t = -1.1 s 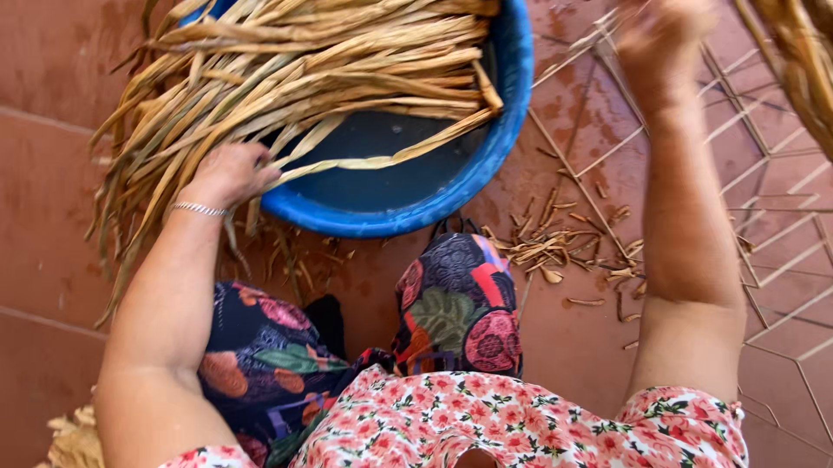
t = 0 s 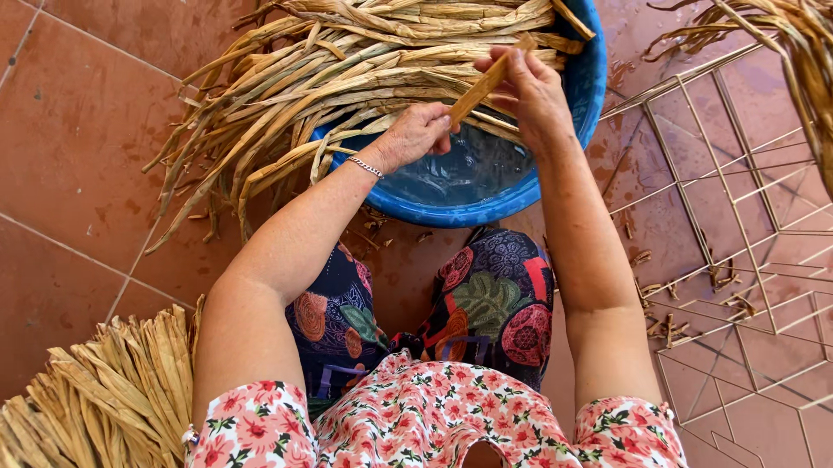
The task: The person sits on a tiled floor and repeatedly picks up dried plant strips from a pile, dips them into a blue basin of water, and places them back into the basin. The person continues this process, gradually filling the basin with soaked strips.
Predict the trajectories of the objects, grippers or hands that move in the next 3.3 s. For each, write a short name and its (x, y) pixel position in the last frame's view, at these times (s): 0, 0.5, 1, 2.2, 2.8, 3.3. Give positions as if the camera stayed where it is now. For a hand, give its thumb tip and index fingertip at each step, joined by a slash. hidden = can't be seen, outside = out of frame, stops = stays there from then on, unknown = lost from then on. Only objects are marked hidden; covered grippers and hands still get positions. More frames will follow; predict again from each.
long flat tan plant strip: (458, 114) (422, 136) (485, 105) (469, 155) (434, 189) (442, 150)
left hand: (449, 119)/(455, 129) (462, 50)/(469, 77) (498, 102)/(492, 126) (383, 134)/(390, 123) (419, 107)/(417, 107) (388, 123)/(388, 121)
right hand: (517, 48)/(497, 49) (470, 23)/(449, 38) (549, 21)/(543, 26) (626, 64)/(615, 61) (514, 117)/(502, 131) (524, 61)/(520, 61)

